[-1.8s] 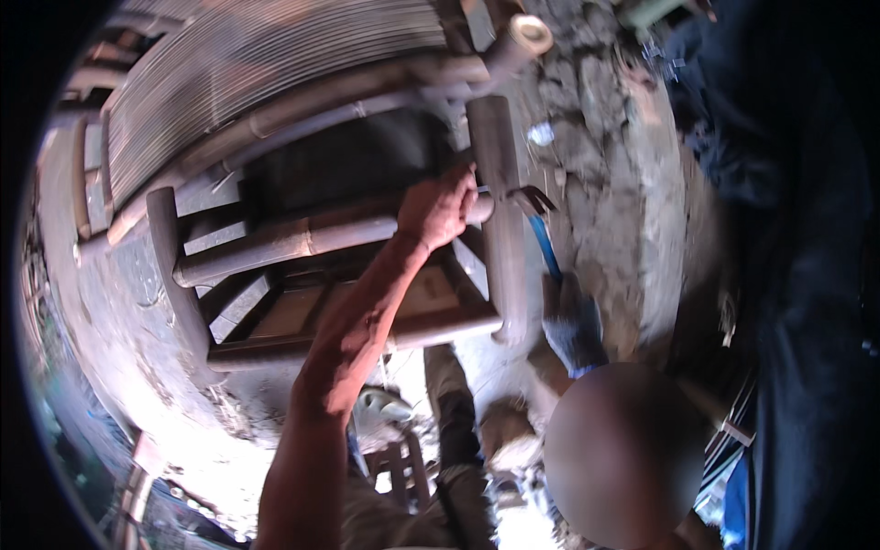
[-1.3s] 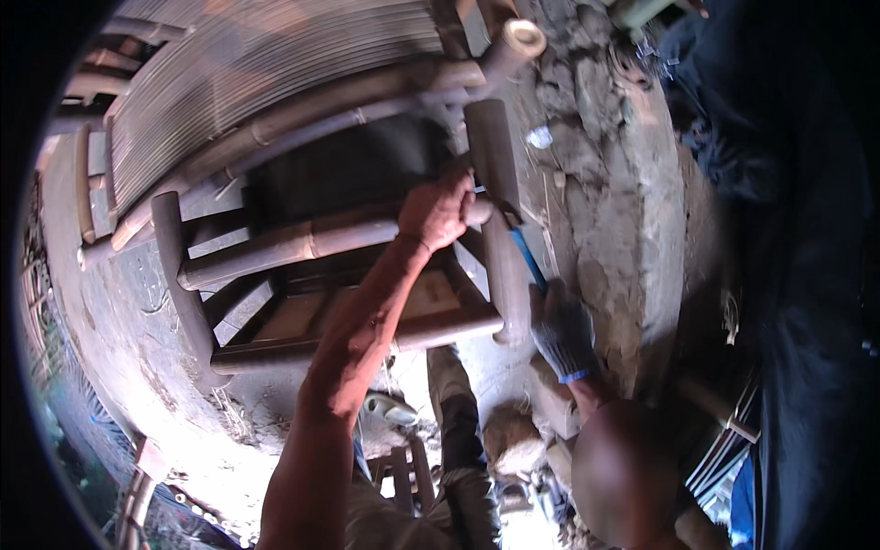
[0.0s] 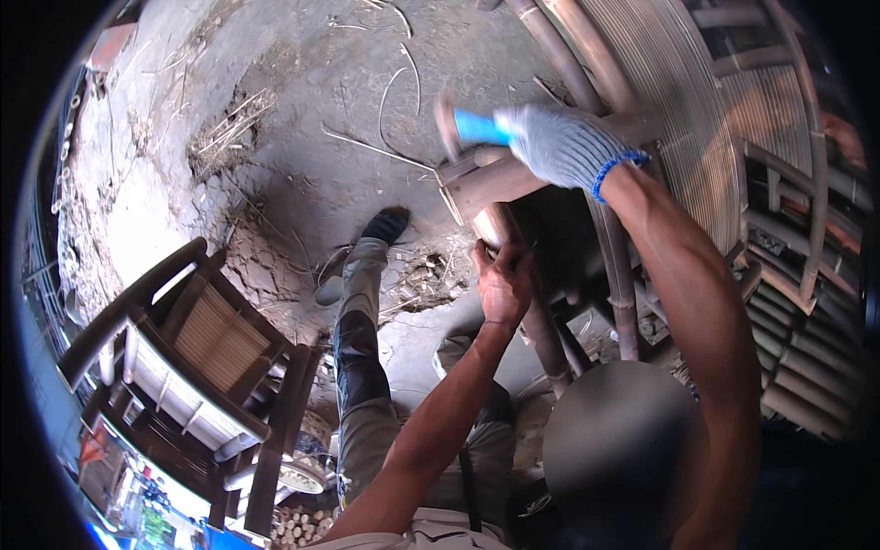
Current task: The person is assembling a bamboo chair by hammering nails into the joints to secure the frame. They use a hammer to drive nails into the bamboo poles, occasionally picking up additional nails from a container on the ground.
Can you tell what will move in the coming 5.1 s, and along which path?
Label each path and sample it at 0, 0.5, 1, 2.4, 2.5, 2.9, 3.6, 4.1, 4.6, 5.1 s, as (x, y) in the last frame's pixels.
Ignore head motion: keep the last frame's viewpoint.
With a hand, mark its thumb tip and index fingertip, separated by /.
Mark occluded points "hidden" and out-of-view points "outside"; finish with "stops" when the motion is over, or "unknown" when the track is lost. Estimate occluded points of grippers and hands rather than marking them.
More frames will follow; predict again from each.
claw hammer with blue handle: (476, 128) (518, 90) (509, 268) (511, 286) (511, 326) (571, 305) (548, 295) (519, 304) (529, 274) (471, 112)
small dark bamboo chair frame: (584, 254) (578, 258) (574, 264) (566, 266) (569, 267) (564, 263) (562, 265) (564, 263) (563, 264) (577, 269)
left hand: (527, 257)/(519, 249) (516, 260)/(510, 255) (466, 198)/(466, 192) (467, 196)/(471, 188) (467, 195)/(470, 188) (490, 275)/(493, 269) (479, 202)/(488, 193) (467, 196)/(484, 193) (477, 212)/(461, 174) (528, 232)/(471, 221)
right hand: (514, 135)/(504, 117) (554, 157)/(555, 139) (493, 303)/(505, 290) (473, 305)/(485, 300) (469, 302)/(481, 298) (529, 317)/(518, 316) (510, 313)/(506, 315) (486, 313)/(495, 311) (504, 302)/(521, 291) (512, 129)/(508, 110)

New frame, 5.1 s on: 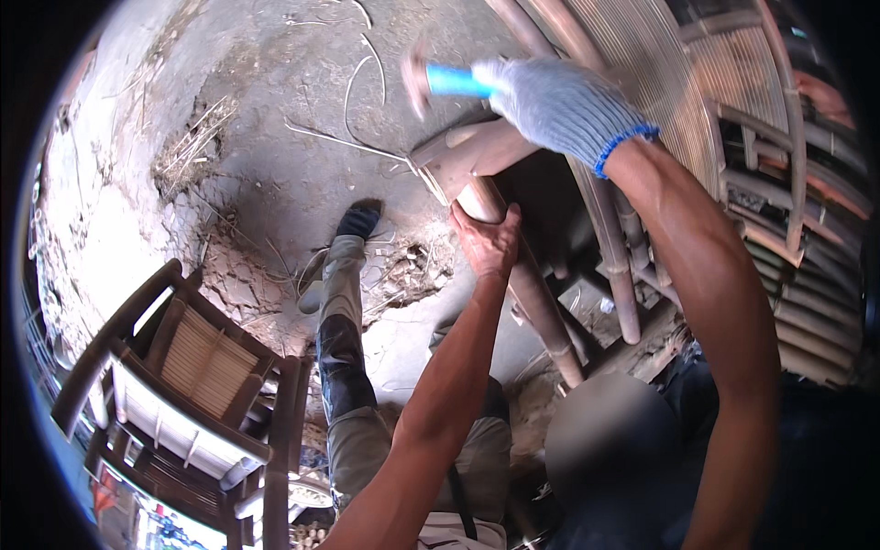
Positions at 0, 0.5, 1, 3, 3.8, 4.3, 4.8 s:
claw hammer with blue handle: (451, 82) (499, 55) (544, 269) (534, 426) (510, 464) (516, 455) (529, 445)
small dark bamboo chair frame: (567, 241) (566, 223) (561, 239) (511, 234) stops
left hand: (516, 206)/(455, 200) (509, 208)/(422, 196) (493, 209)/(426, 148) (374, 199)/(366, 161) (684, 344)/(692, 341) (700, 347)/(701, 342) (646, 368)/(644, 361)
right hand: (496, 96)/(489, 79) (542, 126)/(542, 106) (520, 268)/(529, 259) (512, 442)/(504, 453) (520, 437)/(517, 441) (523, 436)/(520, 438) (524, 456)/(516, 453)

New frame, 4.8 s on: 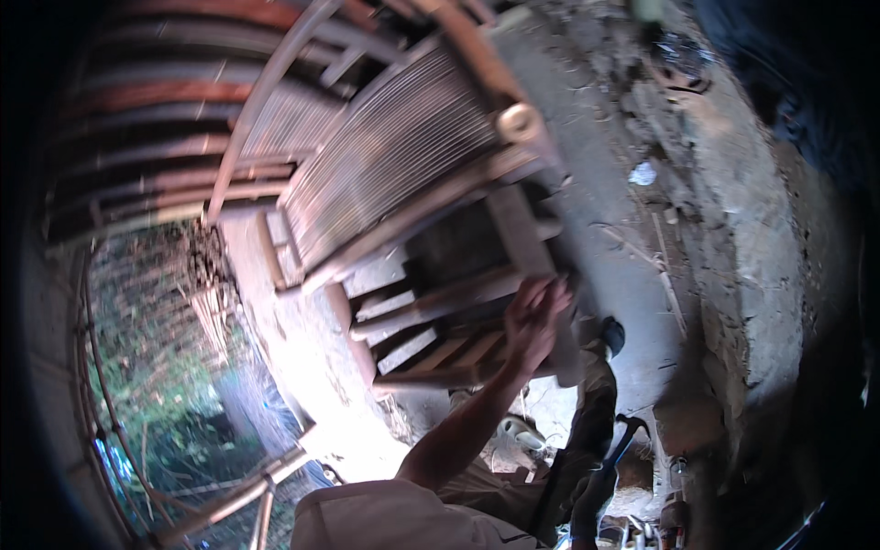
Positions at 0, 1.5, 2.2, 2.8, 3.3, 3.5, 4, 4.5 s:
claw hammer with blue handle: (619, 448) (356, 324) (352, 332) (350, 337) (343, 340) (341, 345) (354, 341) (361, 358)
small dark bamboo chair frame: (454, 316) (419, 346) (420, 345) (434, 341) (436, 336) stops
left hand: (555, 289)/(556, 280) (396, 403)/(399, 401) (398, 409)/(401, 406) (403, 411)/(406, 408) (397, 414)/(399, 412) (381, 403)/(384, 401) (368, 372)/(368, 369) (356, 357)/(343, 352)
right hand: (600, 469)/(596, 468) (357, 344)/(359, 335) (356, 346)/(355, 340) (354, 354)/(356, 342) (347, 356)/(351, 342) (348, 369)/(352, 349) (360, 357)/(361, 345) (372, 386)/(370, 374)

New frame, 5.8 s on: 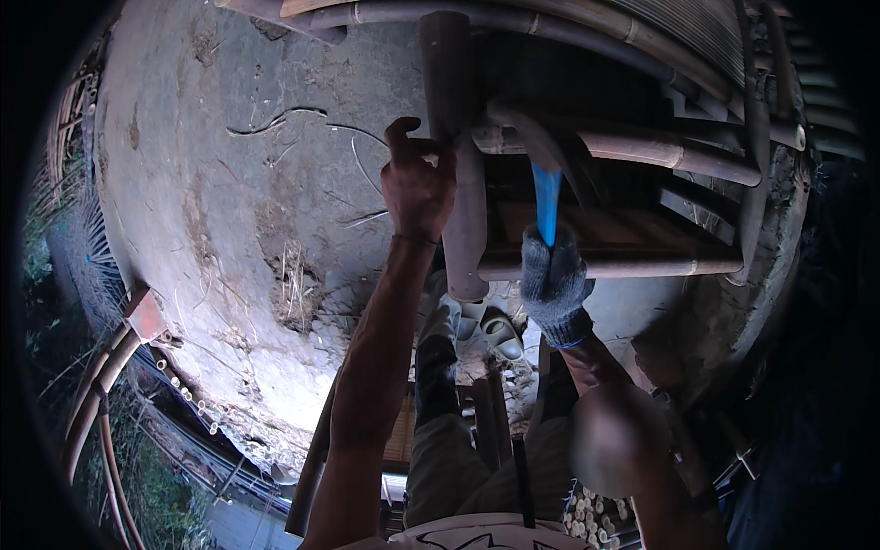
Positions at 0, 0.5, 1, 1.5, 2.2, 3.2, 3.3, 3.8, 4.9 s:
claw hammer with blue handle: (546, 190) (603, 179) (575, 184) (506, 186) hidden (746, 143) (742, 138) (748, 147) (737, 139)
left hand: (448, 146)/(418, 124) (426, 113)/(423, 98) (452, 134)/(454, 122) (460, 135)/(460, 121) (447, 471)/(432, 469) (461, 142)/(421, 164) (454, 144)/(416, 168) (475, 137)/(427, 158) (481, 137)/(440, 143)
right hand: (524, 250)/(525, 230) (575, 232)/(564, 233) (551, 236)/(549, 242) (534, 238)/(538, 218) (658, 443)/(656, 445) (767, 195)/(762, 162) (765, 194)/(760, 159) (775, 198)/(767, 162) (763, 201)/(763, 173)

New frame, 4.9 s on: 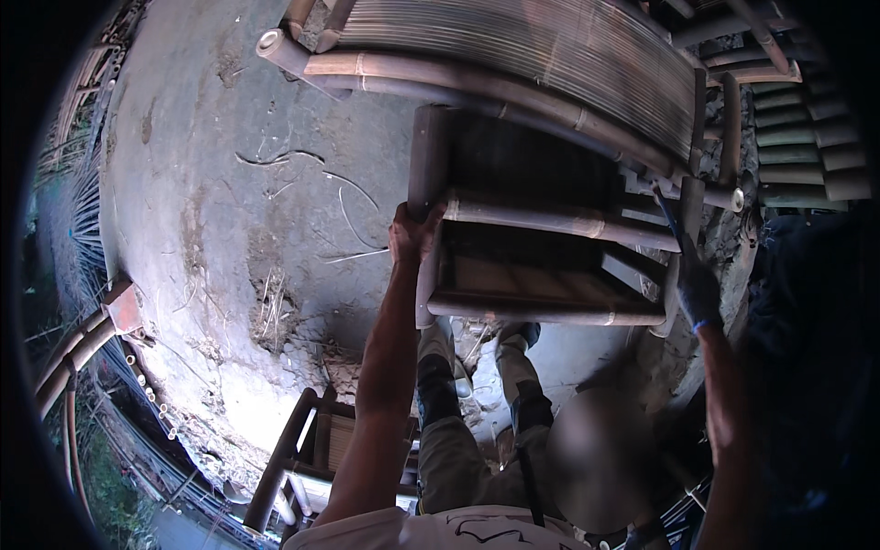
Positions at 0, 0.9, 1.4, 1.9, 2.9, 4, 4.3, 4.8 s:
claw hammer with blue handle: (665, 210) (480, 223) (542, 260) (492, 220) (474, 271) (547, 201) (670, 276) (732, 331)
small dark bamboo chair frame: (553, 247) (536, 249) (533, 247) (534, 247) (533, 249) (533, 240) (567, 251) (616, 334)
left hand: (445, 209)/(414, 208) (455, 216)/(418, 206) (455, 215)/(420, 207) (452, 214)/(416, 208) (449, 280)/(411, 258) (478, 300)/(435, 257) (578, 392)/(539, 334) (398, 356)/(391, 350)
right hand: (685, 261)/(688, 237) (498, 258)/(508, 258) (503, 259)/(516, 261) (493, 253)/(506, 253) (493, 285)/(506, 281) (502, 244)/(503, 255) (636, 307)/(618, 303) (703, 392)/(694, 371)

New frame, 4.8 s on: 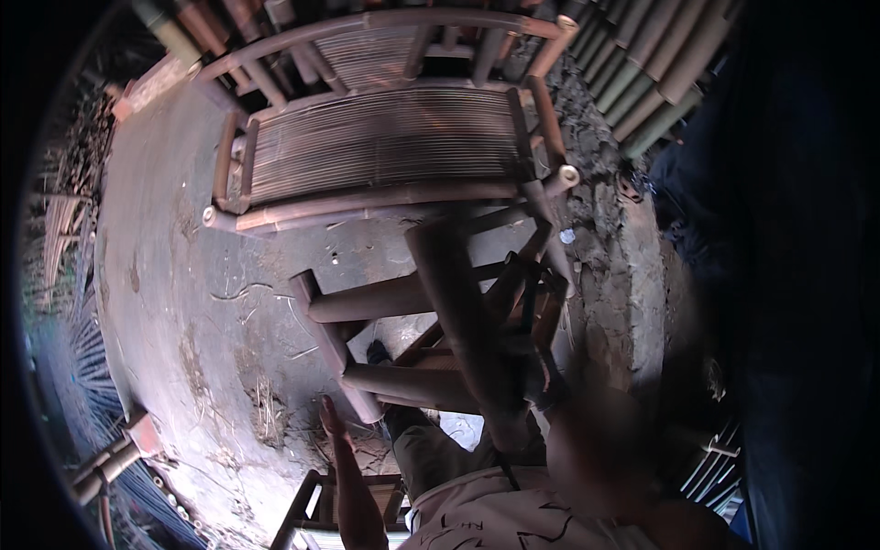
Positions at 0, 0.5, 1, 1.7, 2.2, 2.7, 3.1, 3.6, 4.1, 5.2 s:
claw hammer with blue handle: (559, 282) (645, 292) (652, 253) (652, 285) (517, 339) (505, 323) (573, 288) (638, 253) (661, 299) (655, 348)
small dark bamboo chair frame: (447, 330) (495, 321) (530, 273) (531, 249) (527, 255) (523, 251) (526, 249) (514, 265) stops
left hand: (331, 398)/(334, 400) (391, 390)/(386, 375) (457, 299)/(442, 305) (460, 279)/(433, 290) (477, 344)/(443, 329) (475, 336)/(443, 319) (522, 305)/(489, 273) (611, 269)/(586, 242) (661, 220)/(654, 207) (643, 168)/(640, 165)
right hand: (517, 339)/(504, 327) (634, 306)/(617, 297) (642, 263)/(636, 261) (631, 296)/(628, 301) (539, 347)/(532, 338) (519, 332)/(528, 328) (630, 327)/(634, 314) (649, 263)/(653, 262) (665, 316)/(659, 325) (654, 358)/(657, 366)

